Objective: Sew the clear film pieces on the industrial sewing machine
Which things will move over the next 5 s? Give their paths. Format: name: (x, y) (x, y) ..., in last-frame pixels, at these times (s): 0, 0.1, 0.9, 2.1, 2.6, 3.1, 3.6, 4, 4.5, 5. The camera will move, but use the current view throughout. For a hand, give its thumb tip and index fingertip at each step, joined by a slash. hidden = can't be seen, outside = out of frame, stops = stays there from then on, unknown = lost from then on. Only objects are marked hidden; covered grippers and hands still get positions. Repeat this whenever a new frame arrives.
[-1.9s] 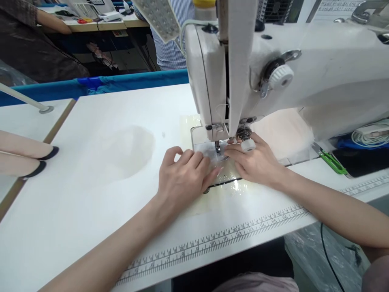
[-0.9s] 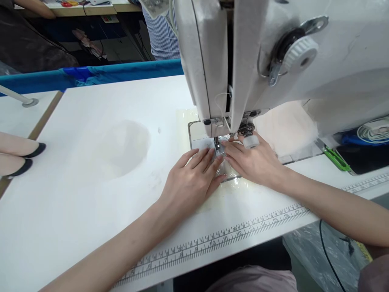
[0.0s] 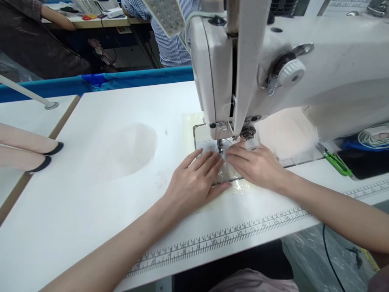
sheer translucent film piece: (224, 166) (224, 167) (223, 169) (221, 166) (221, 160) (220, 158) (220, 158) (227, 197) (221, 173) (221, 176)
left hand: (229, 183)/(225, 161) (230, 187)/(225, 165) (219, 183)/(226, 170) (221, 180)/(222, 166) (222, 176)/(219, 159) (221, 170)/(216, 151) (220, 164)/(214, 145) (236, 216)/(235, 205) (204, 168)/(197, 170) (215, 176)/(213, 181)
right hand: (234, 159)/(228, 159) (233, 163)/(229, 162) (231, 173)/(229, 176) (231, 168)/(226, 166) (228, 165)/(225, 159) (227, 162)/(225, 154) (230, 162)/(225, 155) (226, 181)/(214, 182) (247, 166)/(241, 178) (228, 174)/(224, 176)

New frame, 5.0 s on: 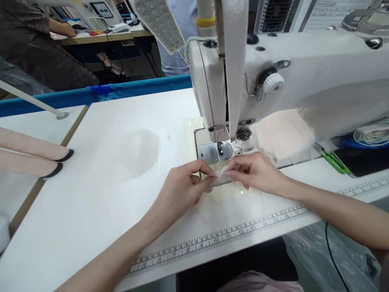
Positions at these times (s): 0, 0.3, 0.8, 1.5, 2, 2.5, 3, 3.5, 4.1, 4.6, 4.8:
sheer translucent film piece: (221, 177) (221, 180) (222, 180) (222, 182) (222, 184) (243, 218) (229, 180) (226, 171) (226, 169) stops
left hand: (216, 176)/(214, 181) (217, 179)/(218, 179) (215, 178)/(219, 178) (217, 180)/(216, 181) (217, 179)/(217, 181) (232, 201)/(231, 207) (223, 179)/(226, 174) (223, 175)/(227, 164) (224, 175)/(226, 161) (223, 173)/(225, 160) (224, 172)/(224, 159)
right hand: (227, 175)/(224, 177) (228, 177)/(224, 181) (229, 178)/(224, 173) (230, 182)/(221, 177) (233, 177)/(228, 179) (237, 193)/(238, 198) (230, 162)/(230, 165) (228, 164)/(228, 155) (230, 161)/(227, 153) (231, 160)/(225, 150) (231, 159)/(227, 149)

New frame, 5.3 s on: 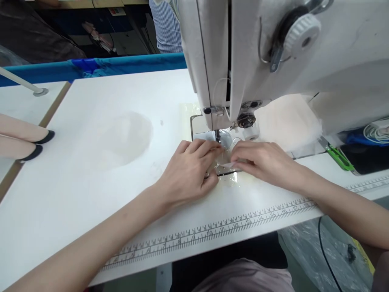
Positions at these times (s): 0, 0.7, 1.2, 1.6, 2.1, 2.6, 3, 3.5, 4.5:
sheer translucent film piece: (224, 163) (224, 161) (223, 159) (222, 153) stops
left hand: (215, 166)/(225, 152) (218, 166)/(226, 157) (219, 169)/(225, 157) (217, 162)/(222, 149) (218, 164)/(221, 152) (217, 160)/(219, 148) (217, 159)/(219, 146) (212, 162)/(217, 143) (223, 170)/(222, 150)
right hand: (234, 164)/(234, 165) (234, 158)/(232, 162) (234, 157)/(228, 161) (232, 151)/(226, 153) (226, 160)/(225, 153) (227, 156)/(224, 148) (226, 156)/(224, 146) (243, 142)/(235, 143) (240, 153)/(226, 151)

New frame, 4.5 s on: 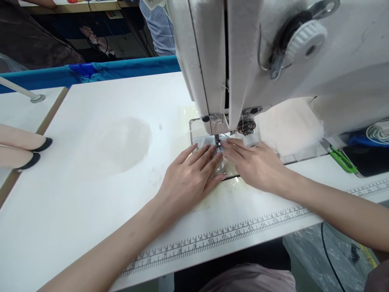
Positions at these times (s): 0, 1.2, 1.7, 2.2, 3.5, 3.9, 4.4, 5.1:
sheer translucent film piece: (221, 159) (219, 158) (218, 154) (215, 152) (198, 170) (136, 207) (125, 163) (121, 153)
left hand: (223, 175)/(222, 154) (219, 176)/(223, 164) (218, 172)/(223, 158) (218, 176)/(219, 163) (181, 167)/(184, 177) (119, 201)/(131, 189) (80, 121)/(96, 127) (88, 122)/(103, 118)
right hand: (240, 157)/(226, 155) (236, 161)/(224, 162) (237, 158)/(225, 157) (238, 155)/(224, 157) (215, 196)/(199, 163) (145, 178)/(153, 192) (127, 127)/(127, 130) (157, 142)/(148, 136)

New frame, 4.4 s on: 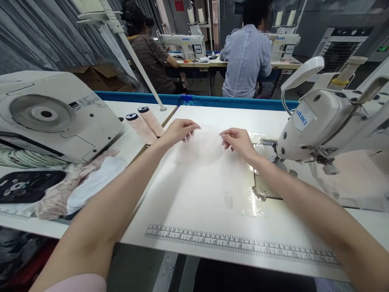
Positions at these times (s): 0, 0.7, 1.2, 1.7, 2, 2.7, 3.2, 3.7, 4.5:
sheer translucent film piece: (207, 158) (209, 151) (207, 150) (216, 147) stops
sheer translucent film piece: hidden hidden hidden (350, 165) (348, 168) outside (333, 233) (304, 204) (292, 192)
left hand: (199, 127)/(199, 131) (202, 128)/(204, 127) (202, 122)/(204, 122) (257, 198)/(275, 196) (344, 214)/(340, 208) (352, 192)/(352, 184) (310, 207)/(296, 219) (302, 194)/(288, 189) (281, 181)/(281, 183)
right hand: (222, 136)/(220, 138) (236, 151)/(228, 145) (239, 154)/(225, 142) (365, 194)/(336, 181) (380, 184)/(359, 178) outside (314, 193)/(327, 212) (295, 181)/(297, 195) (291, 184)/(288, 181)

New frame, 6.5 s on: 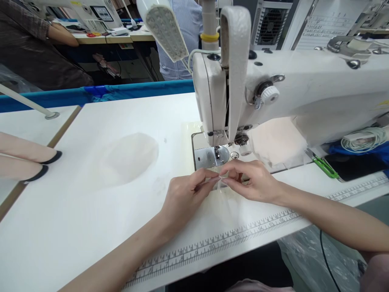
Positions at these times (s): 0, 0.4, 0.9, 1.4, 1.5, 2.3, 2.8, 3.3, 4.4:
sheer translucent film piece: (224, 188) (224, 188) (225, 189) (223, 193) (223, 193) (228, 186) (224, 177) (222, 175) (224, 168)
left hand: (216, 179)/(216, 181) (218, 179)/(217, 181) (218, 181)/(213, 182) (220, 184)/(221, 180) (221, 186)/(222, 181) (221, 189)/(224, 180) (223, 189)/(224, 175) (220, 183)/(225, 170) (221, 179)/(222, 165)
right hand: (225, 182)/(220, 177) (225, 183)/(221, 177) (227, 179)/(223, 177) (230, 188)/(230, 190) (230, 190)/(231, 191) (223, 168)/(223, 171) (225, 165)/(222, 154) (227, 170)/(223, 161) (232, 159)/(233, 154)

